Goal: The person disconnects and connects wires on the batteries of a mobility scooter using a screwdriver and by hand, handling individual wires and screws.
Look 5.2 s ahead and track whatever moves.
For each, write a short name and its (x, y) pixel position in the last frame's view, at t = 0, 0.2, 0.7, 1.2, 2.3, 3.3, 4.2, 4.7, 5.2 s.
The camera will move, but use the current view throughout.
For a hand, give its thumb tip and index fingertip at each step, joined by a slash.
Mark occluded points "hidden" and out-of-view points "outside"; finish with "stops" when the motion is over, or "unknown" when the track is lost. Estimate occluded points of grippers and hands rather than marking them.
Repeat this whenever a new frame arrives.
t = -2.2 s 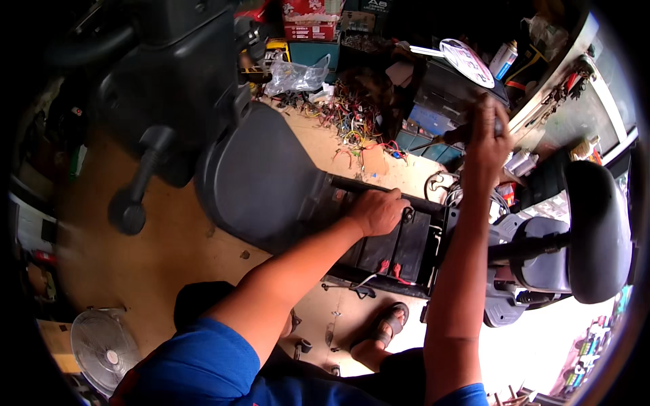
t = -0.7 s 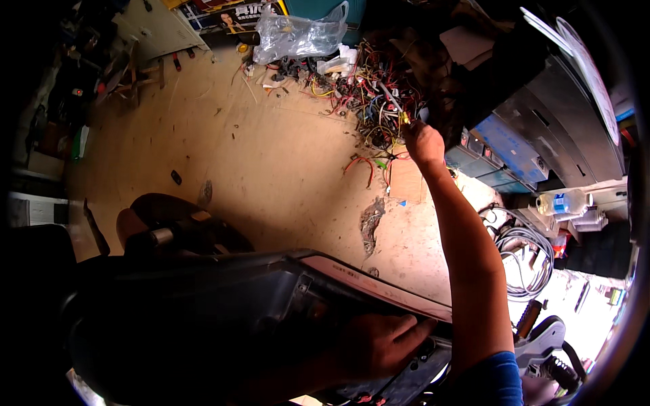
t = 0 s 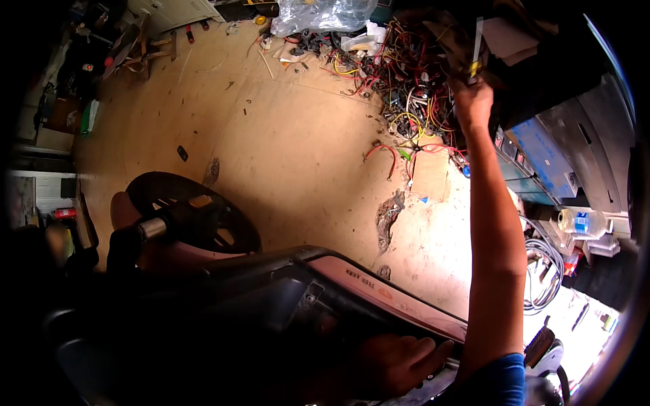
screwdriver with black and yellow handle: (474, 69) (490, 64) (477, 88) (446, 91) (422, 93) (458, 127) (435, 169) (487, 86) (449, 160)
tangle of red, yellow and black wires: (427, 107) (424, 108) (425, 110) (419, 111) (411, 108) (427, 125) (423, 117) (439, 112) (433, 117)
right hand: (453, 77)/(456, 76) (459, 69)/(459, 68) (463, 92)/(467, 92) (447, 99)/(454, 98) (421, 98)/(427, 97) (458, 146)/(462, 148) (437, 181)/(440, 180) (467, 91)/(474, 93) (453, 163)/(450, 163)

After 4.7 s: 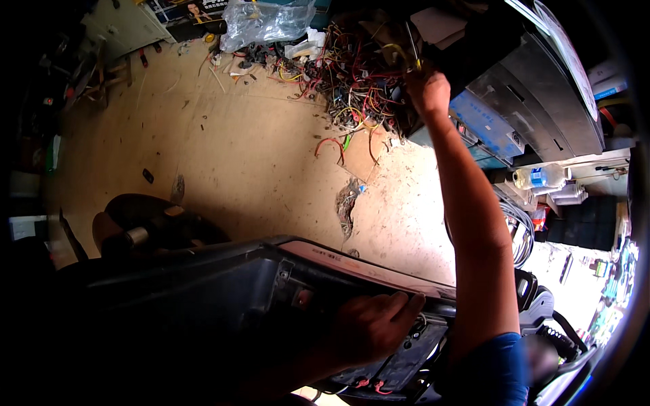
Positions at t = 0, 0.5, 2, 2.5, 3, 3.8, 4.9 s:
screwdriver with black and yellow handle: (417, 64) (394, 139) (394, 130) (443, 36) (439, 39) (348, 101) (440, 53)
tangle of red, yellow and black wires: (376, 96) (373, 102) (367, 99) (383, 85) (380, 89) (363, 96) (363, 96)
right hand: (399, 72)/(407, 73) (399, 140)/(396, 142) (380, 131)/(392, 140) (417, 36)/(418, 43) (420, 39)/(422, 43) (348, 113)/(341, 110) (421, 44)/(423, 45)

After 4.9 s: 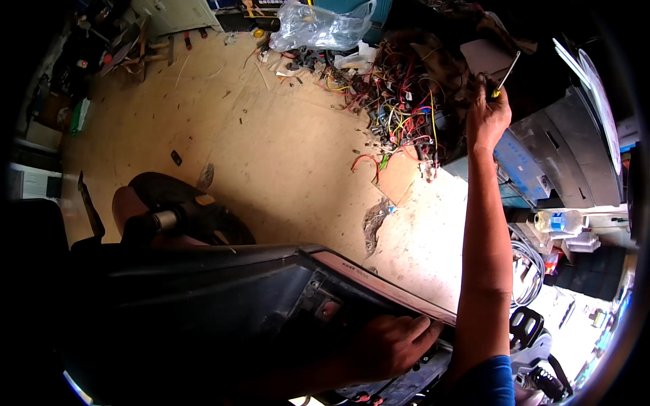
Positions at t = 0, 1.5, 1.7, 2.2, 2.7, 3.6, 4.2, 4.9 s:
screwdriver with black and yellow handle: (496, 93) hidden hidden outside outside outside outside outside
short reddish-brown wire: hidden (445, 307) (436, 340) (363, 315) (328, 340) (285, 365) stops
left hand: (420, 347)/(437, 323) (419, 349)/(423, 328) (372, 396)/(393, 370) outside outside/(309, 396) (287, 392)/(309, 387) (294, 393)/(307, 386) outside/(322, 404)

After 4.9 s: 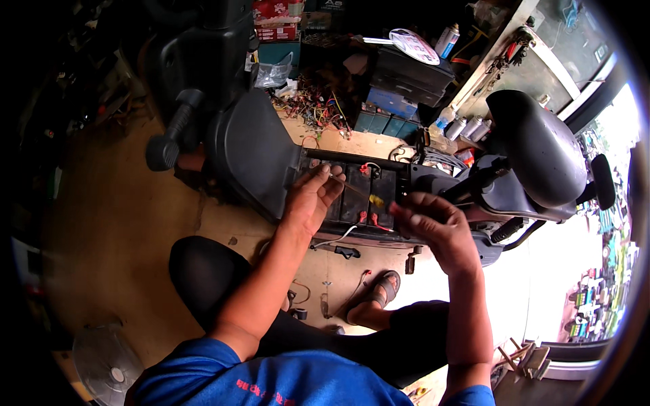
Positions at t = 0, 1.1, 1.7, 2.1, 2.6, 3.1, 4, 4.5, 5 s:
screwdriver with black and yellow handle: (377, 201) (415, 166) (412, 164) (406, 164) (379, 142) (387, 139) (387, 133) (381, 136) (379, 135)
left hand: (325, 168)/(330, 165) (362, 175)/(360, 170) (365, 180)/(365, 180) (364, 181)/(366, 179) (372, 169)/(369, 161) (373, 164)/(368, 163) (374, 161)/(366, 161) (372, 164)/(367, 161) (378, 153)/(374, 147)
right hand: (414, 220)/(411, 200) (434, 171)/(441, 162) (414, 168)/(425, 157) (406, 166)/(418, 155) (371, 136)/(383, 115) (381, 137)/(391, 111) (382, 133)/(386, 112) (382, 135)/(383, 111) (374, 128)/(382, 111)

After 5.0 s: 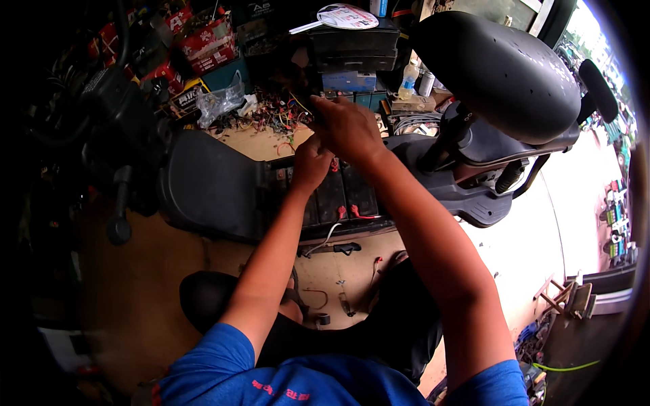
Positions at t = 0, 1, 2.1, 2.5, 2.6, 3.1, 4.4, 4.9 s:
screwdriver with black and yellow handle: (320, 126) (320, 124) (325, 124) (320, 123) (324, 121) (343, 119) (373, 184) (362, 153)
left hand: (334, 142)/(330, 137) (334, 138)/(333, 130) (341, 109)/(334, 111) (341, 118)/(339, 114) (343, 124)/(340, 116) (329, 169)/(329, 161) (328, 176)/(334, 161) (322, 168)/(329, 160)
right hand: (312, 121)/(314, 100) (317, 124)/(318, 100) (313, 115)/(313, 101) (314, 113)/(316, 99) (319, 114)/(321, 96) (352, 94)/(360, 64) (383, 181)/(390, 167) (377, 188)/(368, 193)

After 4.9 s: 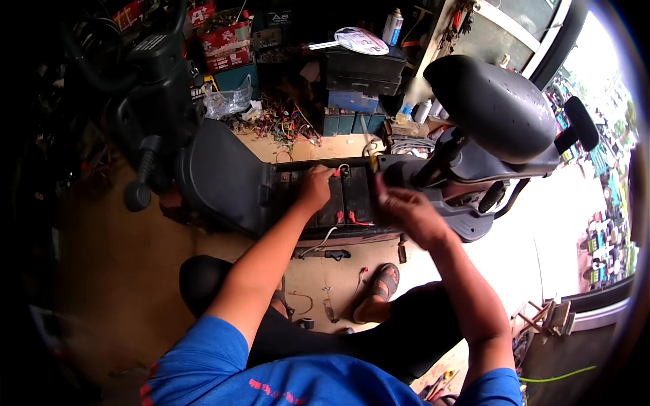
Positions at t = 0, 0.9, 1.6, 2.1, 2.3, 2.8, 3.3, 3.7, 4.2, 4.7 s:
screwdriver with black and yellow handle: (374, 162) (352, 161) (406, 177) (410, 184) (413, 180) (403, 153) (367, 151) (362, 157) (373, 147) (410, 194)
left hand: (327, 177)/(334, 170) (330, 191)/(334, 182) (346, 180)/(345, 173) (349, 176)/(350, 173) (349, 180)/(348, 177) (348, 186)/(348, 170) (331, 198)/(334, 185) (335, 198)/(337, 186) (336, 197)/(339, 185) (351, 233)/(350, 232)
right hand: (384, 192)/(375, 198) (343, 164)/(348, 160) (387, 191)/(388, 182) (395, 199)/(397, 187) (395, 197)/(396, 184) (383, 164)/(387, 157) (352, 158)/(353, 153) (353, 162)/(354, 160) (359, 166)/(365, 164) (394, 212)/(394, 202)

